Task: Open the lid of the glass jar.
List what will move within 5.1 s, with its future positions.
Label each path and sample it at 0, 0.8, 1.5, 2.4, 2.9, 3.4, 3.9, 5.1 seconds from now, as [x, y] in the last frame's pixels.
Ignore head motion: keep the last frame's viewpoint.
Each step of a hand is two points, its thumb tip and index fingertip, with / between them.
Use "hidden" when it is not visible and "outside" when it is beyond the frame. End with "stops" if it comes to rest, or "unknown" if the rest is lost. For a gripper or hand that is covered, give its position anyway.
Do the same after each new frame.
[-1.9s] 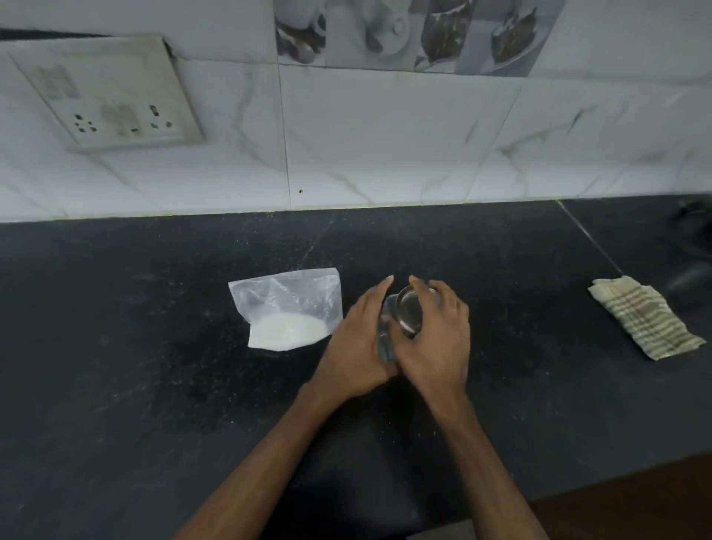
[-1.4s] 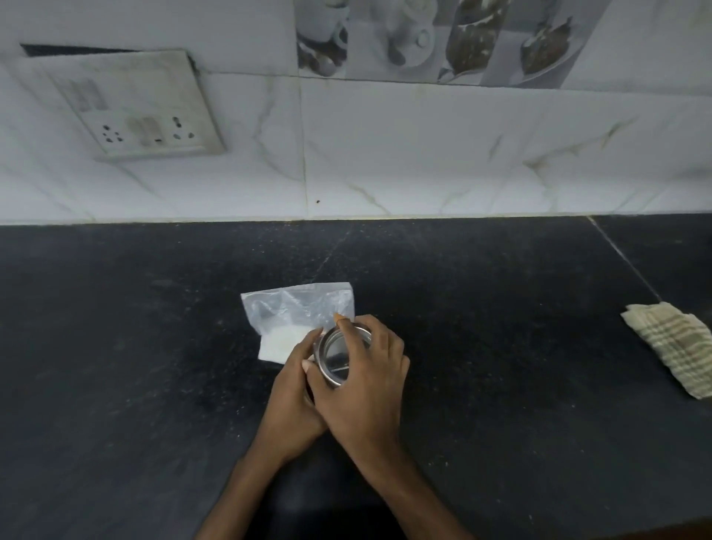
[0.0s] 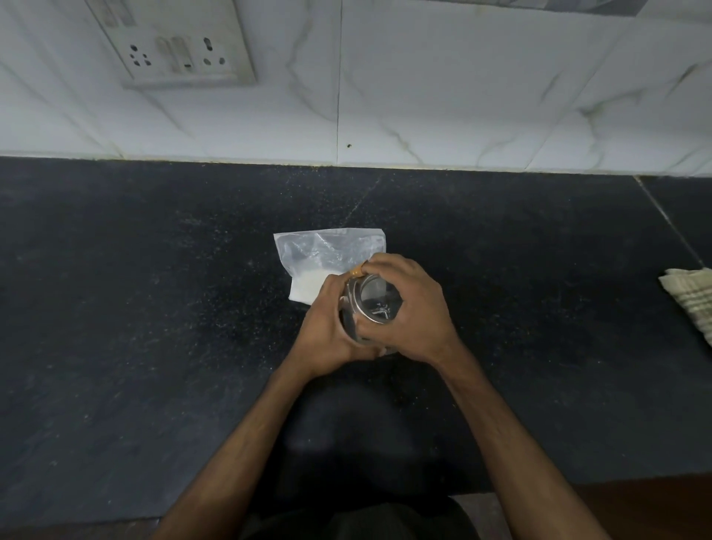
clear square glass jar: [362, 317] [381, 318] [380, 321] [377, 327] [368, 323] [372, 324] stops
left hand: [390, 349]/[363, 275] [395, 349]/[368, 258] [399, 348]/[372, 262] [398, 347]/[377, 264] [392, 343]/[374, 267] [393, 347]/[369, 257] [389, 345]/[365, 254] [393, 342]/[375, 260]
right hand: [355, 317]/[361, 267] [361, 322]/[395, 236] [362, 323]/[382, 244] [372, 301]/[373, 263] [353, 311]/[360, 266] [360, 325]/[356, 263] [356, 311]/[367, 260] [355, 321]/[354, 250]

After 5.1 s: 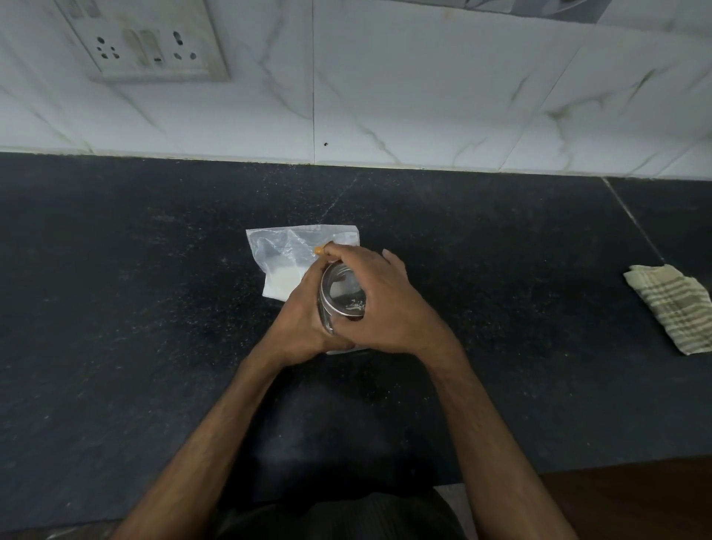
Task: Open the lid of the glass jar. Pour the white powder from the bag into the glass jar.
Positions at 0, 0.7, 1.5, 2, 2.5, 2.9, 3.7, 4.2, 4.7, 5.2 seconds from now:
clear square glass jar: [343, 317] [343, 317] [344, 317] [342, 320] [348, 316] [357, 308] [357, 307] [358, 305] [348, 300] [348, 300]
round metal-rimmed jar lid: [346, 289] [327, 292] [280, 293] [289, 302] [271, 297] [419, 187] [414, 288] [403, 270] [387, 222] [387, 222]
zip bag of white powder: [294, 256] [294, 256] [294, 256] [294, 256] [294, 256] [294, 256] [294, 256] [294, 256] [295, 252] [293, 231]
left hand: [363, 336]/[345, 255] [367, 338]/[342, 254] [367, 339]/[340, 254] [363, 341]/[329, 245] [360, 345]/[328, 248] [365, 345]/[333, 248] [365, 345]/[333, 247] [364, 344]/[332, 247] [348, 320]/[318, 234] [251, 200]/[268, 215]
right hand: [322, 314]/[322, 244] [334, 319]/[333, 245] [320, 305]/[339, 236] [331, 328]/[316, 262] [334, 326]/[325, 263] [467, 187]/[448, 162] [406, 309]/[437, 314] [392, 288]/[423, 271] [339, 235]/[349, 219] [337, 223]/[347, 183]

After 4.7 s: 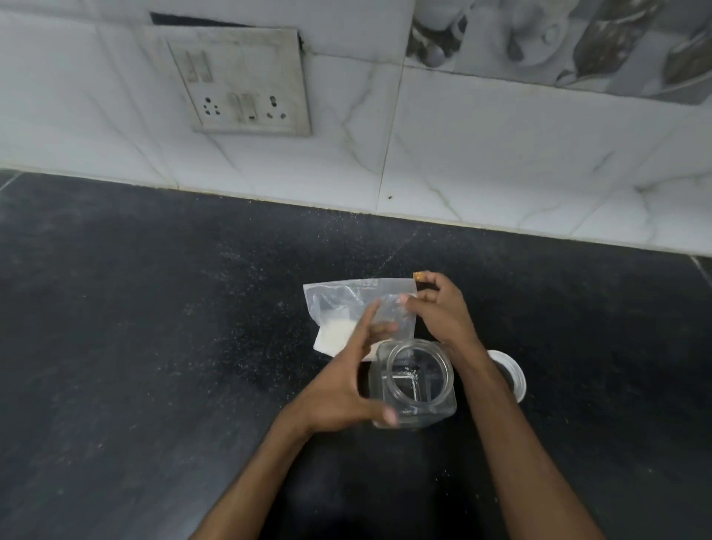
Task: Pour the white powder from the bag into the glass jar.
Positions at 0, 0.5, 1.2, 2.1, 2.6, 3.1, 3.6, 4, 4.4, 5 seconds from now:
zip bag of white powder: [356, 315] [361, 300] [367, 263] [346, 271] [343, 280] [374, 279] [377, 286] [370, 264] [351, 272] [368, 262]
left hand: [414, 412]/[384, 302] [319, 257]/[334, 274] [349, 213]/[362, 218] [303, 205]/[310, 197] [287, 223]/[294, 216] [325, 247]/[326, 235] [366, 255]/[372, 251] [349, 229]/[360, 224] [302, 245]/[313, 228] [315, 254]/[320, 236]
right hand: [399, 298]/[410, 281] [404, 292]/[418, 252] [405, 226]/[413, 195] [390, 246]/[393, 225] [420, 260]/[434, 239] [409, 236]/[418, 201] [420, 248]/[448, 193] [399, 306]/[395, 292] [407, 282]/[410, 281] [433, 266]/[435, 264]

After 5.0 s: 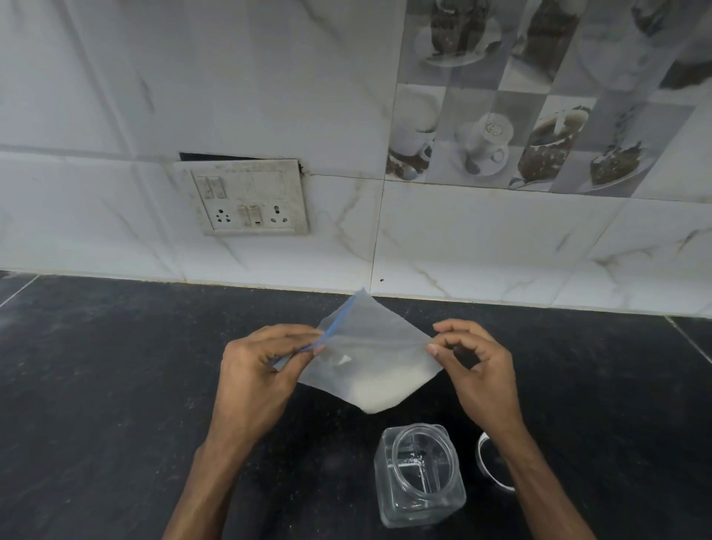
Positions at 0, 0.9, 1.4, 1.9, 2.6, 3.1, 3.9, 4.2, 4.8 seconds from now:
zip bag of white powder: [367, 355] [379, 353] [375, 357] [380, 349] [378, 355] [378, 345] [379, 352] [390, 347] [412, 367]
left hand: [319, 348]/[322, 332] [314, 353]/[317, 332] [318, 358]/[321, 339] [318, 353]/[322, 336] [321, 357]/[321, 334] [318, 363]/[316, 343] [317, 368]/[317, 346] [325, 372]/[325, 349] [343, 376]/[349, 358]
right hand: [426, 349]/[427, 349] [435, 337]/[434, 335] [428, 342]/[429, 341] [437, 335]/[438, 335] [447, 345]/[444, 335] [454, 325]/[475, 312] [454, 317]/[470, 304] [468, 315]/[485, 305] [488, 322]/[507, 312]

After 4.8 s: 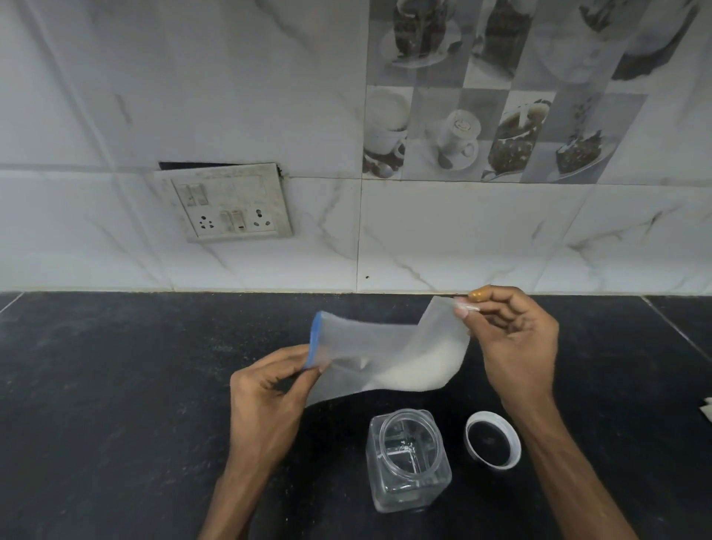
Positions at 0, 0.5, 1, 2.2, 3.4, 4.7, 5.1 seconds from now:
zip bag of white powder: [389, 353] [417, 347] [485, 371] [498, 390] [495, 385] [475, 381] [475, 380]
left hand: [326, 367]/[329, 347] [358, 383]/[359, 364] [420, 407]/[423, 393] [429, 449]/[440, 416] [427, 447]/[438, 410] [419, 449]/[425, 402] [420, 451]/[422, 404]
right hand: [460, 306]/[475, 295] [504, 297]/[517, 300] [598, 317]/[605, 325] [590, 354]/[618, 314] [587, 344]/[609, 310] [557, 352]/[565, 330] [564, 358]/[569, 327]

